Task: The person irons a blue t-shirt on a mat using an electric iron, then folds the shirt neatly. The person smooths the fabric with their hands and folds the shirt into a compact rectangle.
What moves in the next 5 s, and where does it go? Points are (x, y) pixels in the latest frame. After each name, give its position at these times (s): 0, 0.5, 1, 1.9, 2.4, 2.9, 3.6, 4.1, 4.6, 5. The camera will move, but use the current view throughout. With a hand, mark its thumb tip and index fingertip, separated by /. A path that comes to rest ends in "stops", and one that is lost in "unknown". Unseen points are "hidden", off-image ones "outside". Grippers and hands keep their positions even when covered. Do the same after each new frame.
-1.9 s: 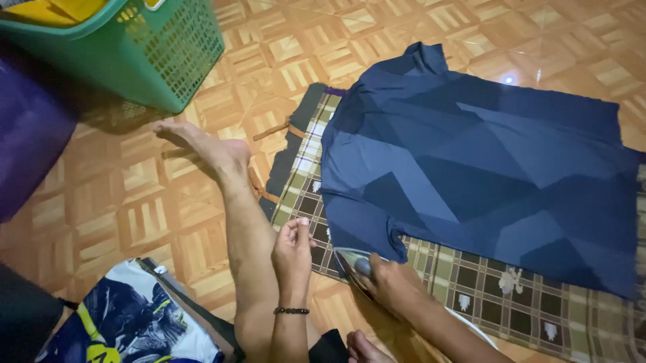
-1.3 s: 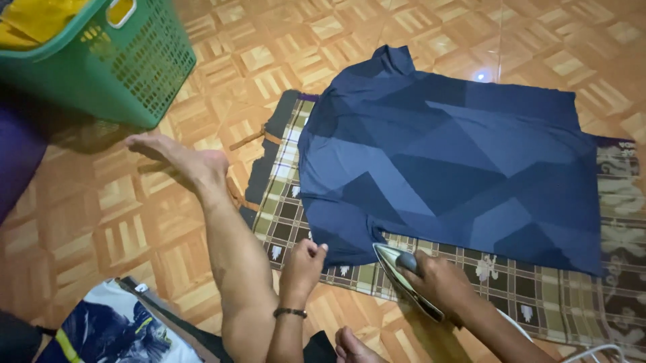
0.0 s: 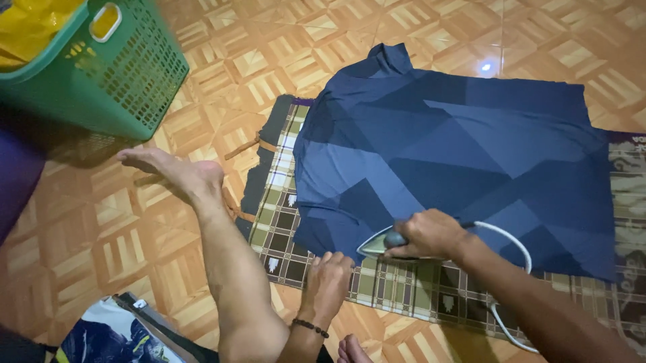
electric iron: (402, 244) (396, 254) (346, 189) (464, 185) outside outside (511, 222) outside outside outside
left hand: (344, 270)/(349, 267) (353, 274)/(353, 276) (312, 211)/(295, 196) (307, 211)/(291, 202) (304, 206)/(281, 199) unknown
right hand: (386, 256)/(408, 243) (381, 265)/(399, 252) (335, 191)/(352, 181) (459, 169)/(476, 181) outside outside (504, 226)/(512, 222) outside outside outside

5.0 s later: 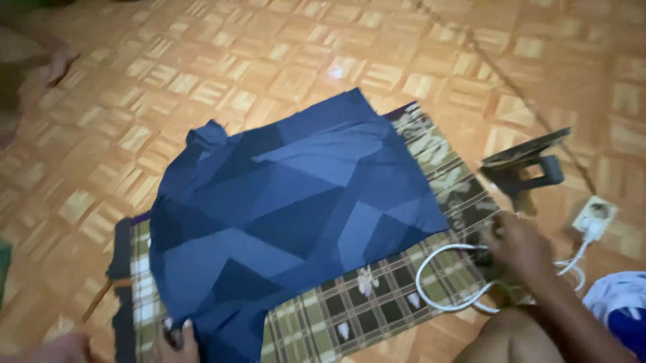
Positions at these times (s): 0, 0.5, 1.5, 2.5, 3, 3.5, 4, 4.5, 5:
blue patterned t-shirt: (288, 210) (288, 210) (310, 263) (325, 285) (323, 284) (317, 273) (314, 261) (309, 259) (290, 260)
left hand: (187, 318)/(164, 325) (170, 323)/(168, 338) (139, 339)/(144, 356) outside outside (281, 304)/(265, 284) (260, 298)/(246, 278) (162, 286)/(158, 296) (19, 344)/outside
right hand: (479, 227)/(491, 218) (412, 258)/(387, 225) (422, 237)/(448, 229) (468, 282)/(469, 279) (481, 287)/(490, 289) (381, 226)/(386, 200) (372, 197)/(380, 174) (370, 193)/(378, 172) (367, 193)/(375, 171)

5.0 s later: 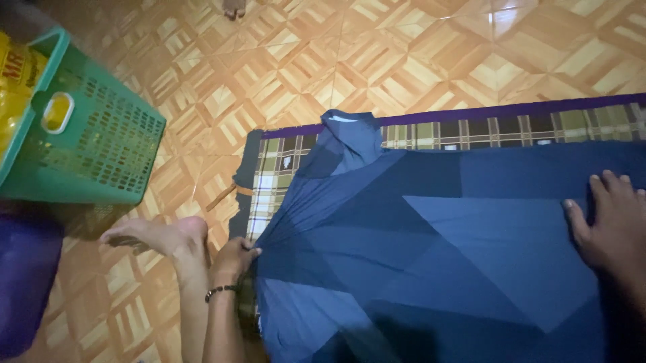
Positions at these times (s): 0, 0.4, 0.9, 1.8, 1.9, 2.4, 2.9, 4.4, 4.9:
blue patterned t-shirt: (449, 257) (451, 260) (452, 263) (450, 275) (450, 275) (443, 282) (435, 259) stops
electric iron: outside outside outside outside hidden hidden (516, 285) (640, 200) (638, 242)
left hand: (175, 217)/(164, 243) (345, 189)/(334, 169) (445, 290)/(438, 253) (497, 353)/(488, 311) (497, 353)/(488, 310) outside (430, 293)/(423, 266) (420, 289)/(405, 257) (421, 289)/(406, 258)
right hand: (568, 202)/(595, 175) (562, 204)/(591, 174) (614, 269)/(633, 234) outside unknown

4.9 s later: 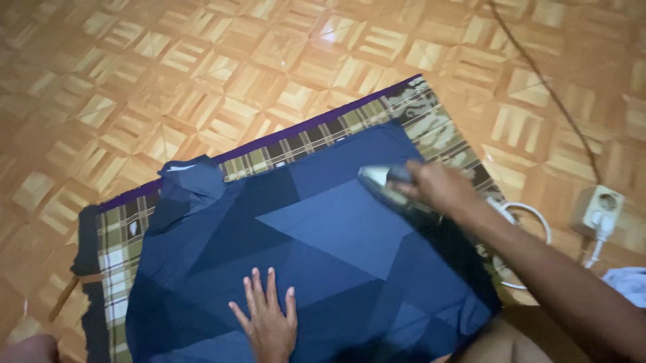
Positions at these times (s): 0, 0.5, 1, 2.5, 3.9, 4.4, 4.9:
blue patterned t-shirt: (303, 257) (303, 257) (301, 257) (302, 266) (282, 271) (293, 277) (287, 283)
electric iron: (399, 190) (474, 178) (405, 212) (285, 249) (158, 251) (174, 287) (190, 279)
left hand: (292, 291)/(272, 270) (307, 289)/(292, 268) (482, 302)/(480, 266) (221, 277)/(213, 260) (133, 292)/(141, 297) (126, 297)/(133, 302) (138, 347)/(138, 346)
right hand: (393, 183)/(398, 173) (466, 166)/(486, 166) (396, 211)/(407, 200) (277, 258)/(290, 239) (139, 260)/(163, 243) (165, 293)/(178, 280) (175, 286)/(197, 266)

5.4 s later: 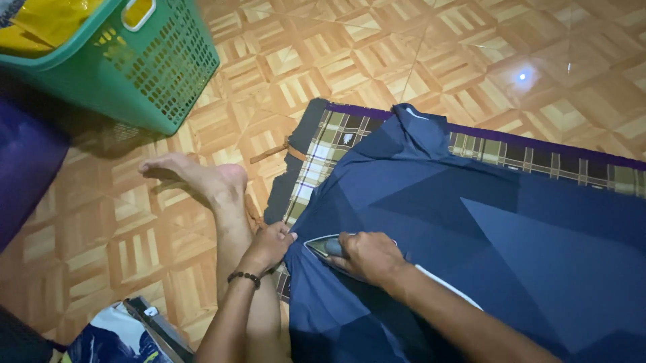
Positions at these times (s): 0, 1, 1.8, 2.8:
blue patterned t-shirt: (479, 277) (463, 276) (438, 269) (493, 305)
electric iron: (341, 252) (549, 211) outside outside
left hand: (295, 239)/(290, 238) (288, 235)/(279, 243) (291, 234)/(275, 232) (326, 304)/(307, 292)
right hand: (330, 258)/(347, 248) (542, 194)/(563, 206) outside unknown

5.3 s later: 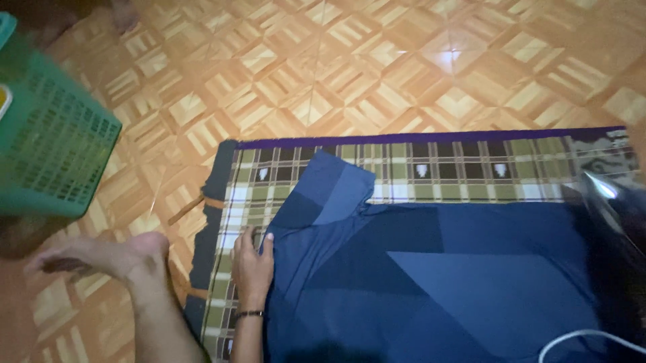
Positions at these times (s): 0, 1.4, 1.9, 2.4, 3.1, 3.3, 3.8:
blue patterned t-shirt: (429, 292) (387, 281) (396, 281) (405, 282) (415, 279) (414, 276) (423, 275)
electric iron: hidden (300, 209) (331, 170) (359, 160) (350, 168) (361, 161) (383, 162)
left hand: (270, 237)/(255, 227) (261, 238)/(264, 244) (260, 239)/(263, 244) (264, 235)/(265, 241) (307, 175)/(301, 175) (313, 168)/(303, 171) (292, 170)/(287, 173)

